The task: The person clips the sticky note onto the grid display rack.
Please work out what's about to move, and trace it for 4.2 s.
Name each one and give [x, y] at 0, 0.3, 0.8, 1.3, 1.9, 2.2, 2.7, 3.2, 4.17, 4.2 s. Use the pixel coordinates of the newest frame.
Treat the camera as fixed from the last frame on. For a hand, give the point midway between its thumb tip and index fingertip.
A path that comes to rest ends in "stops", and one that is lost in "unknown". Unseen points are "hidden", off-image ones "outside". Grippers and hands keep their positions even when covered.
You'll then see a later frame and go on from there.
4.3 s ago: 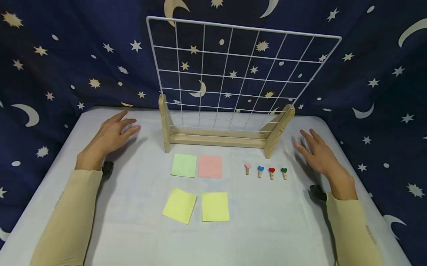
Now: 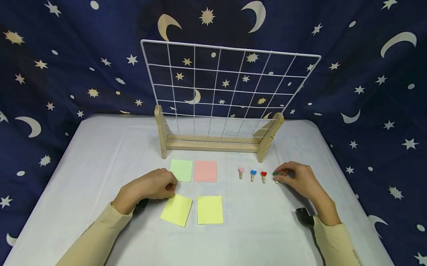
yellow sticky note: [177, 210] [177, 210] [177, 210] [178, 206] [180, 196] [183, 184] [188, 161] [184, 147] [182, 135] [182, 135]
green heart clothespin: [276, 176] [277, 176] [276, 173] [274, 170] [264, 166] [254, 161] [239, 149] [223, 141] [199, 127] [199, 127]
left hand: [175, 195] [175, 195] [174, 194] [175, 191] [178, 182] [181, 174] [181, 157] [178, 143] [177, 131] [177, 131]
right hand: [283, 175] [283, 175] [283, 172] [282, 168] [271, 166] [263, 161] [247, 149] [231, 140] [207, 126] [206, 126]

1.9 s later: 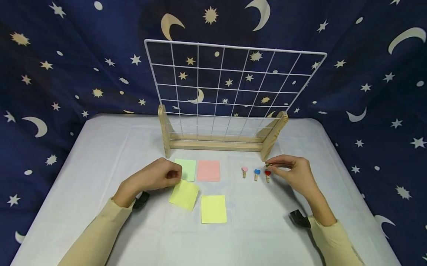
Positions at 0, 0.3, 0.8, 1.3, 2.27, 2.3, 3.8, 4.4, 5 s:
yellow sticky note: [184, 195] [187, 183] [191, 161] [188, 146] [185, 135] [185, 134] stops
green heart clothespin: [268, 166] [258, 161] [242, 149] [226, 141] [203, 127] [202, 127] [193, 125] stops
left hand: [182, 182] [185, 174] [185, 156] [181, 142] [180, 131] [180, 130] [181, 128] [180, 127] [184, 126]
right hand: [275, 165] [267, 161] [251, 149] [235, 140] [210, 126] [210, 126] [201, 123] [202, 123] [211, 124]

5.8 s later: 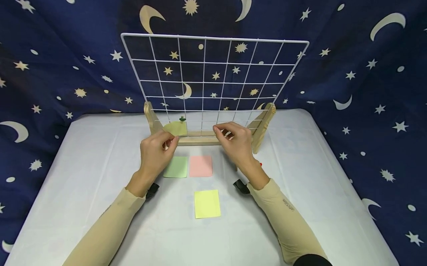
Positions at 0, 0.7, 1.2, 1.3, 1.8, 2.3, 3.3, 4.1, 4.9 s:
red heart clothespin: [260, 164] [260, 164] [260, 164] [260, 164] [260, 164] [260, 164] [257, 165] [253, 159] [245, 152]
left hand: [182, 140] [197, 163] [200, 175] [199, 178] [202, 187] [204, 197] [203, 193] [202, 193] [204, 183]
right hand: [222, 127] [247, 139] [257, 145] [257, 146] [264, 157] [266, 166] [266, 167] [262, 161] [253, 153]

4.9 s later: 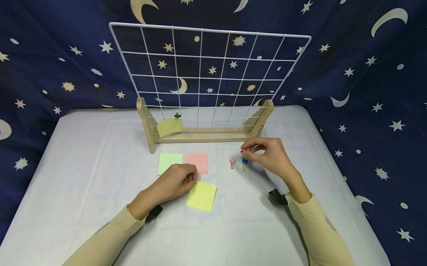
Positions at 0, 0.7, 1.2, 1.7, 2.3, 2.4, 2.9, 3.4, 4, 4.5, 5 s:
yellow sticky note: [202, 197] [200, 169] [199, 157] [198, 143] [201, 135] [201, 133] [200, 126] stops
red heart clothespin: [243, 151] [231, 134] [225, 131] [219, 125] [213, 121] [211, 120] [207, 117] stops
left hand: [200, 182] [195, 162] [194, 150] [193, 138] [196, 129] [196, 127] [194, 121] [194, 120] [196, 120] [195, 119] [183, 126]
right hand: [250, 151] [239, 134] [232, 130] [227, 125] [220, 119] [219, 118] [214, 115] [214, 117] [212, 116] [218, 118] [232, 125]

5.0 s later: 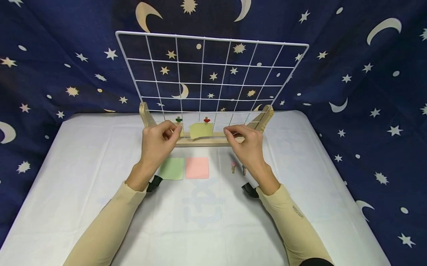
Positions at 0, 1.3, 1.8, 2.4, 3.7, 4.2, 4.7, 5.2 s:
green sticky note: [172, 168] [172, 168] [172, 168] [172, 170] [172, 170] [174, 168] [176, 158] [183, 150]
blue heart clothespin: [244, 171] [244, 171] [244, 171] [246, 168] [244, 168] [244, 162] [244, 156] [244, 149]
left hand: [184, 130] [170, 157] [170, 161] [169, 162] [170, 161] [169, 156] [170, 149] [176, 144]
right hand: [233, 130] [254, 162] [253, 166] [253, 169] [252, 167] [251, 161] [250, 154] [251, 148]

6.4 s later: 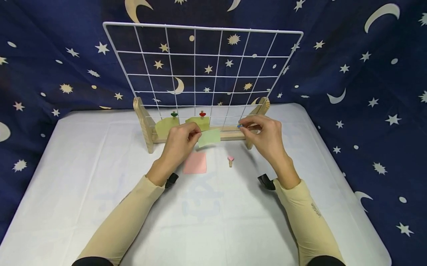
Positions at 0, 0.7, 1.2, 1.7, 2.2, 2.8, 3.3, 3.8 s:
green sticky note: [209, 137] [224, 130] [226, 125] stops
blue heart clothespin: [240, 126] [235, 119] stops
left hand: [206, 134] [222, 125] [226, 121] [225, 120] [223, 117] [223, 117] [220, 118] [213, 129]
right hand: [248, 125] [243, 116] [243, 114] [241, 114] [242, 114] [248, 115] [242, 147] [241, 155]

